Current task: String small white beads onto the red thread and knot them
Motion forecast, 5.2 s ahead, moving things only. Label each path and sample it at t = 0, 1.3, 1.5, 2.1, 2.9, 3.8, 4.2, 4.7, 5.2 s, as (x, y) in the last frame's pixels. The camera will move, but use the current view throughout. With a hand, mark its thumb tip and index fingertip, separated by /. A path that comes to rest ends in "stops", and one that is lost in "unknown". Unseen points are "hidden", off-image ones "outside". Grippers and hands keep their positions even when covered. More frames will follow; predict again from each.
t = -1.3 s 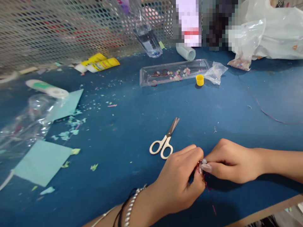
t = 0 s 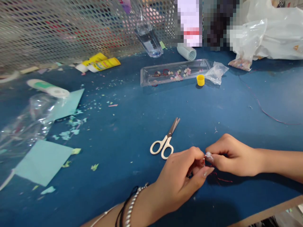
red thread with beads: (207, 156) (208, 160) (206, 160) (209, 148) (214, 157) (212, 156) (215, 161) (213, 163) (210, 164)
left hand: (208, 166)/(205, 171) (199, 160)/(192, 180) (199, 158)/(189, 176) (198, 149)/(203, 158) (206, 163)/(212, 169) (204, 160)/(210, 170) (212, 173)/(226, 176) (215, 178)/(223, 189) (216, 180)/(208, 186)
right hand: (208, 160)/(222, 169) (208, 165)/(224, 169) (208, 164)/(226, 169) (204, 153)/(228, 162) (208, 161)/(225, 172) (208, 160)/(224, 173) (214, 168)/(226, 176) (214, 168)/(224, 181) (210, 169)/(222, 180)

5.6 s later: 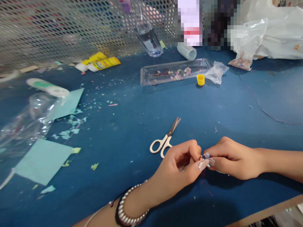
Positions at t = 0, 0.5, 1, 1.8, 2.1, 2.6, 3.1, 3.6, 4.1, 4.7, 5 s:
red thread with beads: (205, 157) (205, 155) (204, 153) (206, 153) (208, 151) (211, 159) (207, 163) (210, 166) (208, 165) stops
left hand: (208, 162)/(191, 169) (205, 156)/(191, 166) (201, 152)/(192, 166) (196, 150)/(198, 164) (204, 157)/(200, 169) (203, 164)/(198, 174) (201, 160)/(196, 174) (208, 170)/(198, 181) (199, 171)/(195, 180) (199, 169)/(197, 179) (199, 167)/(198, 178)
right hand: (206, 164)/(222, 171) (206, 162)/(220, 170) (208, 165)/(221, 171) (207, 159)/(225, 169) (209, 157)/(229, 164) (212, 166)/(229, 168) (212, 169)/(229, 171) (216, 173)/(231, 174) (212, 171)/(230, 174) stops

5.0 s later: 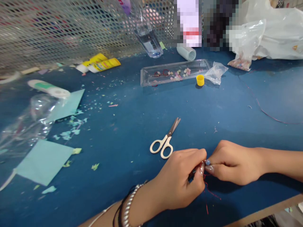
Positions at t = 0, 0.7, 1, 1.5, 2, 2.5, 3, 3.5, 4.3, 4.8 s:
red thread with beads: (206, 164) (202, 165) (204, 171) (203, 156) (204, 153) (210, 161) (204, 159) (206, 157) (206, 161) (204, 156)
left hand: (199, 166)/(197, 177) (200, 167)/(198, 178) (205, 169)/(201, 178) (202, 161)/(200, 176) (206, 153)/(193, 177) (210, 159)/(199, 179) (202, 169)/(202, 188) (203, 169)/(212, 179) (212, 180)/(208, 188) (212, 172)/(205, 183)
right hand: (211, 171)/(228, 172) (207, 170)/(227, 172) (206, 177)/(224, 179) (203, 153)/(219, 167) (204, 152)/(225, 161) (209, 173)/(229, 172) (206, 155)/(219, 167) (203, 150)/(219, 167) (202, 166)/(219, 175) (203, 162)/(216, 172)

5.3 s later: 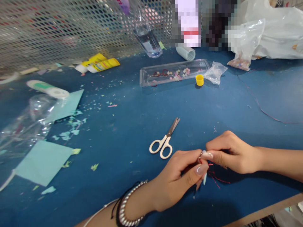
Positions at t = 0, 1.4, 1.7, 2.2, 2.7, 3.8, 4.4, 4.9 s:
red thread with beads: (203, 156) (201, 153) (201, 151) (201, 155) (201, 155) (202, 177) (198, 170) (199, 144)
left hand: (207, 165)/(199, 184) (200, 158)/(197, 176) (199, 159)/(200, 176) (203, 157)/(198, 175) (203, 157)/(198, 173) (186, 138)/(193, 151) (186, 138)/(194, 151) (198, 151)/(197, 162)
right hand: (202, 160)/(220, 170) (203, 150)/(218, 167) (203, 148)/(217, 168) (201, 149)/(214, 165) (202, 154)/(215, 165) (210, 166)/(211, 162) (206, 159)/(197, 164) (214, 143)/(201, 153)

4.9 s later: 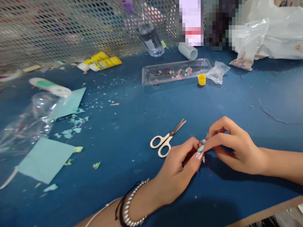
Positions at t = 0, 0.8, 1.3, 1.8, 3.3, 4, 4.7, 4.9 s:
red thread with beads: (203, 143) (204, 151) (204, 154) (207, 148) (206, 160) (209, 157) (205, 160) (205, 160)
left hand: (201, 151)/(200, 162) (200, 155)/(195, 172) (199, 154)/(193, 171) (199, 158)/(201, 174) (201, 155)/(199, 170) (203, 162)/(200, 174) (201, 160)/(199, 172) (202, 160)/(201, 172)
right hand: (217, 143)/(205, 152) (207, 155)/(220, 163) (207, 161)/(218, 168) (208, 153)/(223, 160) (212, 162)/(220, 167) (211, 159)/(218, 168) (211, 161)/(216, 170) (211, 162)/(217, 171)

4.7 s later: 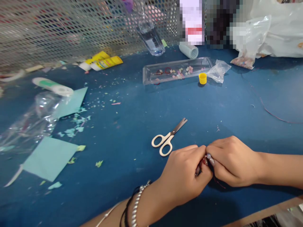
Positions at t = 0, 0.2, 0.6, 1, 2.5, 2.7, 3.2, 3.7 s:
red thread with beads: (207, 159) (207, 159) (208, 154) (211, 157) (210, 157) (208, 153) (205, 153) (209, 143)
left hand: (203, 159)/(201, 171) (203, 158)/(202, 170) (202, 163)/(201, 178) (201, 170)/(202, 187) (201, 163)/(193, 196) (201, 158)/(192, 195) (202, 154)/(184, 183) (202, 152)/(199, 172)
right hand: (213, 160)/(217, 169) (213, 160)/(219, 170) (212, 157)/(222, 163) (214, 156)/(223, 162) (206, 161)/(228, 176) (203, 164)/(224, 176) (208, 166)/(221, 170) (206, 144)/(224, 164)

